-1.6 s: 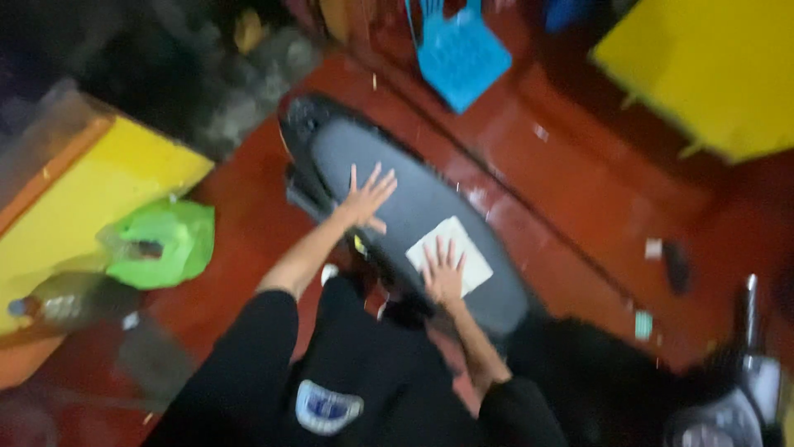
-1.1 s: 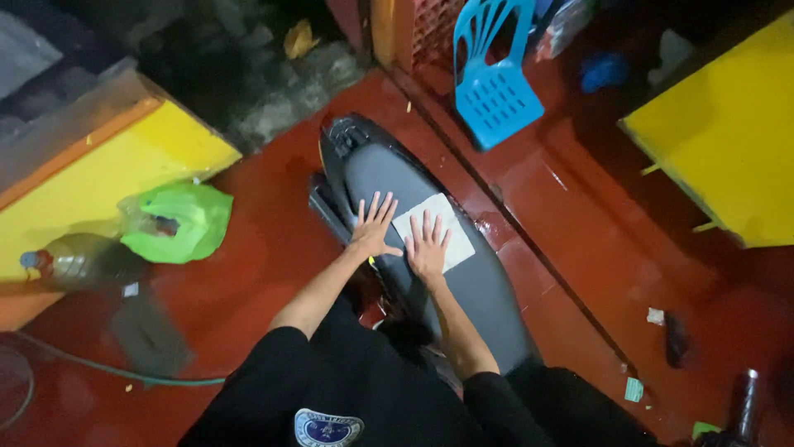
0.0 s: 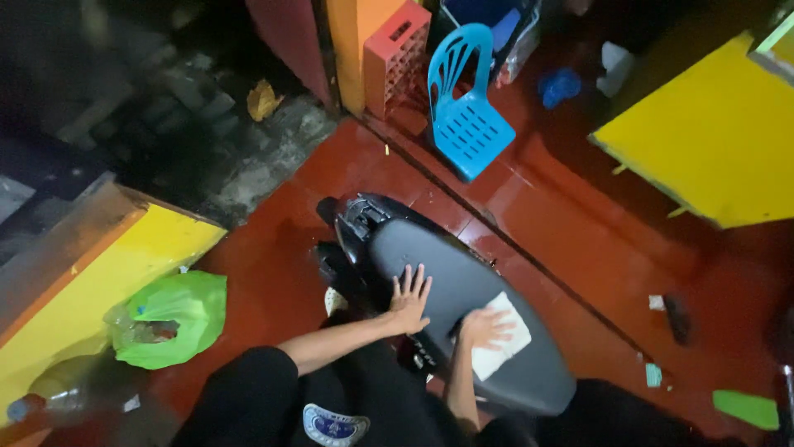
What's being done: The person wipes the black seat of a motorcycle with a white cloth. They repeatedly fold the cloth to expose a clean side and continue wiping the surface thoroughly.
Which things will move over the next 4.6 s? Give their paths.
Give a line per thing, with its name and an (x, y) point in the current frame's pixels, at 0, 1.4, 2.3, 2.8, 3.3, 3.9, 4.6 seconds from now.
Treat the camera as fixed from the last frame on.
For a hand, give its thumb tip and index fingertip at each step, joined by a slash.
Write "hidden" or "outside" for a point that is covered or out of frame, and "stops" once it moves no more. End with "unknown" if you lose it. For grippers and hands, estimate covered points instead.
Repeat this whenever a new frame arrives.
white cloth: (494, 335) (491, 311) (518, 351) (499, 342) (512, 343) (498, 331) (441, 286)
left hand: (429, 319)/(429, 279) (506, 324)/(514, 294) (422, 263)/(435, 245) (410, 260)/(421, 241) (430, 285)/(438, 277) (490, 321)/(485, 314) (400, 265)/(405, 252)
right hand: (492, 308)/(510, 308) (526, 433)/(539, 413) (490, 330)/(509, 322) (488, 313)/(511, 312) (505, 339)/(528, 332) (484, 336)/(509, 321) (411, 269)/(433, 261)

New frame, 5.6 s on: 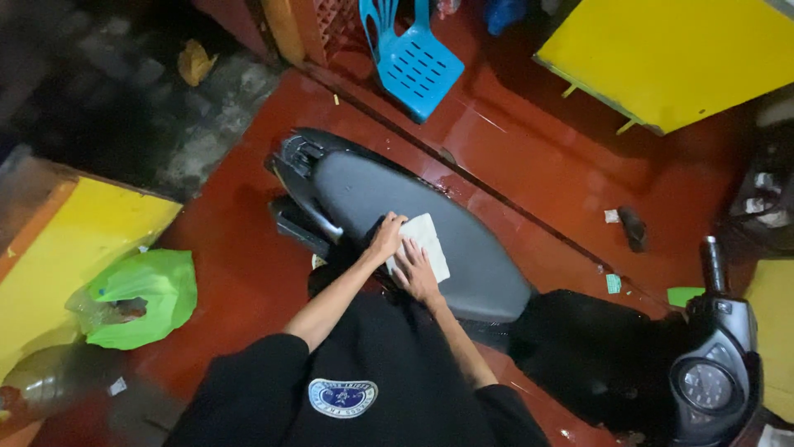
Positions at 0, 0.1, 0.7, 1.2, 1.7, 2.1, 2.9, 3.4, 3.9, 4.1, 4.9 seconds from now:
white cloth: (418, 251) (421, 256) (443, 270) (411, 230) (394, 203) (458, 269) (375, 200) (485, 284) (396, 203) (386, 199) (473, 241)
left hand: (403, 236)/(407, 222) (405, 241)/(408, 226) (427, 245)/(426, 247) (385, 198)/(384, 201) (346, 169)/(346, 154) (347, 170)/(331, 144) (343, 174)/(329, 150) (329, 158)/(326, 144) (334, 162)/(327, 144) (332, 163)/(325, 145) (342, 153)/(334, 132)
right hand: (392, 269)/(394, 249) (397, 275)/(402, 248) (414, 279)/(427, 255) (380, 240)/(385, 215) (368, 206)/(373, 181) (436, 262)/(447, 243) (346, 211)/(339, 190) (463, 280)/(471, 264) (370, 208)/(367, 189) (361, 201)/(358, 182) (442, 218)/(459, 209)

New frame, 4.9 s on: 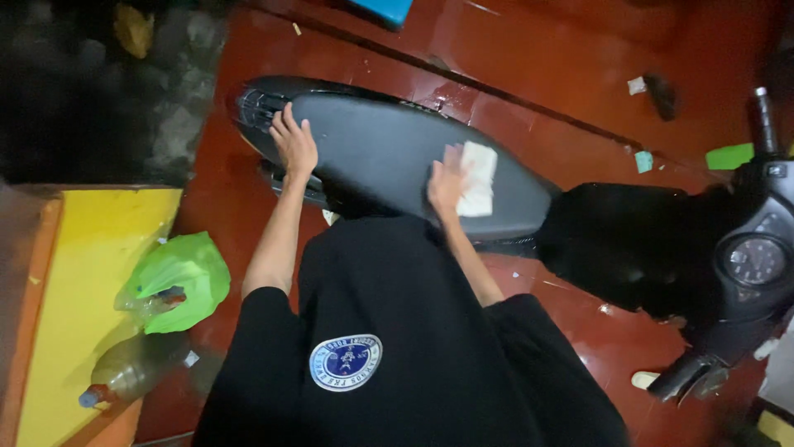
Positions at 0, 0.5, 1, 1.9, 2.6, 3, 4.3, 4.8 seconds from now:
white cloth: (473, 179) (474, 165) (452, 171) (447, 151) (459, 125) (453, 130) (445, 134) (433, 122)
left hand: (305, 122)/(288, 103) (318, 123)/(301, 100) (447, 160)/(440, 142) (446, 145)/(443, 140) (442, 138)/(443, 113) (429, 129)/(428, 124) (428, 111)/(423, 92) (400, 139)/(402, 137)
right hand: (434, 163)/(449, 148) (473, 167)/(494, 154) (453, 165)/(465, 147) (463, 165)/(470, 139) (479, 134)/(492, 130) (488, 130)/(499, 119) (494, 135)/(500, 126) (464, 164)/(462, 154)

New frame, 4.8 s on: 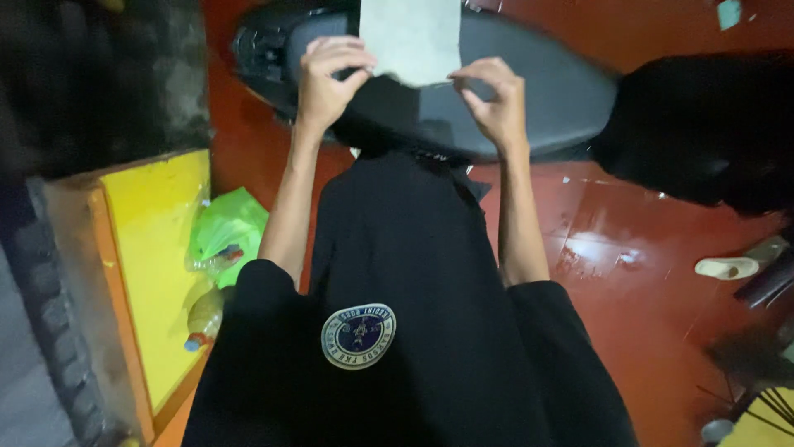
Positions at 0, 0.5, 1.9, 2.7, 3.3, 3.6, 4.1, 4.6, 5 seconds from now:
white cloth: (411, 37) (394, 79) (493, 124) (406, 63) (436, 85) (517, 118) (552, 118) (454, 94) (316, 84)
left hand: (373, 68)/(375, 65) (365, 119)/(368, 116) (482, 104)/(488, 96) (361, 53)/(353, 28) (371, 79)/(356, 58) (427, 126)/(426, 82) (451, 119)/(482, 87) (396, 80)/(391, 28) (397, 96)/(396, 48)
right hand: (459, 88)/(454, 76) (428, 131)/(424, 127) (529, 124)/(526, 123) (382, 70)/(376, 36) (391, 88)/(397, 49) (479, 103)/(496, 73) (536, 103)/(565, 83) (433, 103)/(439, 66) (343, 102)/(341, 73)

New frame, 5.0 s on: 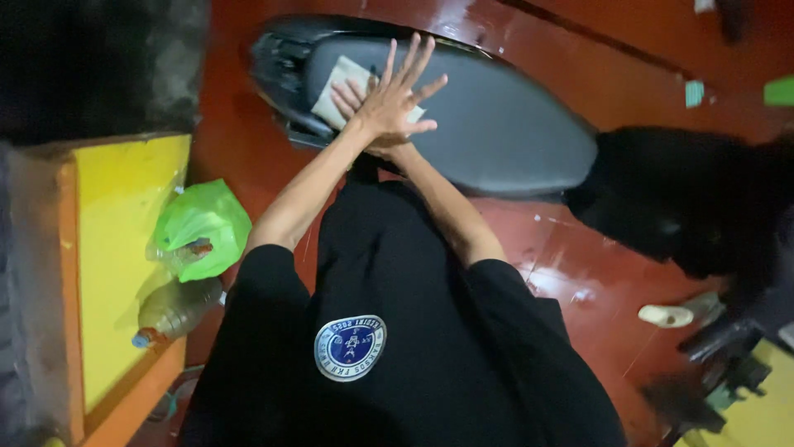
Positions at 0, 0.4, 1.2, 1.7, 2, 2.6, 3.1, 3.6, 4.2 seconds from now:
white cloth: (360, 99) (460, 145) (498, 139) (417, 101) (438, 91) (556, 199) (546, 203) (514, 201) (552, 192)
left hand: (437, 125)/(449, 83) (458, 165)/(481, 131) (361, 61)/(327, 21) (352, 44)/(352, 33) (350, 46)/(349, 36) (348, 43)/(337, 24) (360, 49)/(350, 29) (367, 50)/(361, 32) (358, 49)/(349, 35)
right hand: (383, 121)/(386, 93) (433, 135)/(457, 107) (468, 144)/(480, 115) (387, 100)/(389, 68) (415, 83)/(424, 54) (585, 188)/(572, 187) (558, 202)/(564, 215) (502, 196)/(519, 200) (553, 182)/(576, 181)

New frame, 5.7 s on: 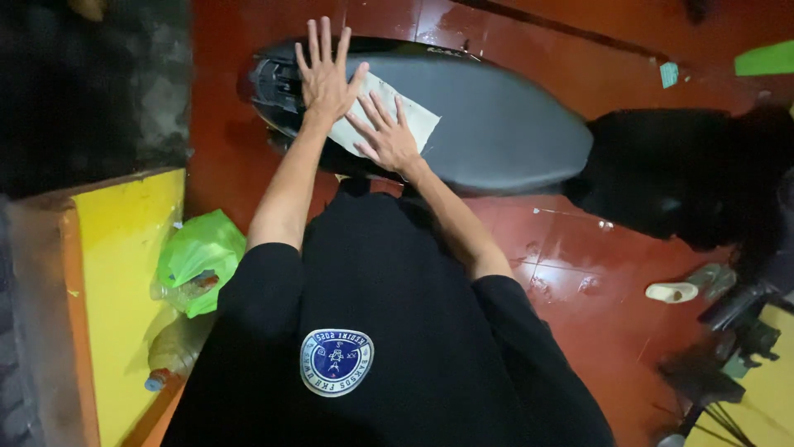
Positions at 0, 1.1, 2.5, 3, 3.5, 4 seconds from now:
white cloth: (383, 119) (515, 181) (543, 210) (488, 155) (472, 169) (487, 184)
left hand: (365, 67)/(345, 30) (444, 121)/(453, 89) (460, 207)/(498, 176) (470, 143)/(478, 113) (477, 150)/(472, 143) (477, 164)/(472, 156)
right hand: (355, 145)/(346, 115) (492, 204)/(489, 173) (532, 202)/(541, 203) (449, 167)/(453, 150) (498, 164)/(501, 135) (514, 187)/(514, 181)

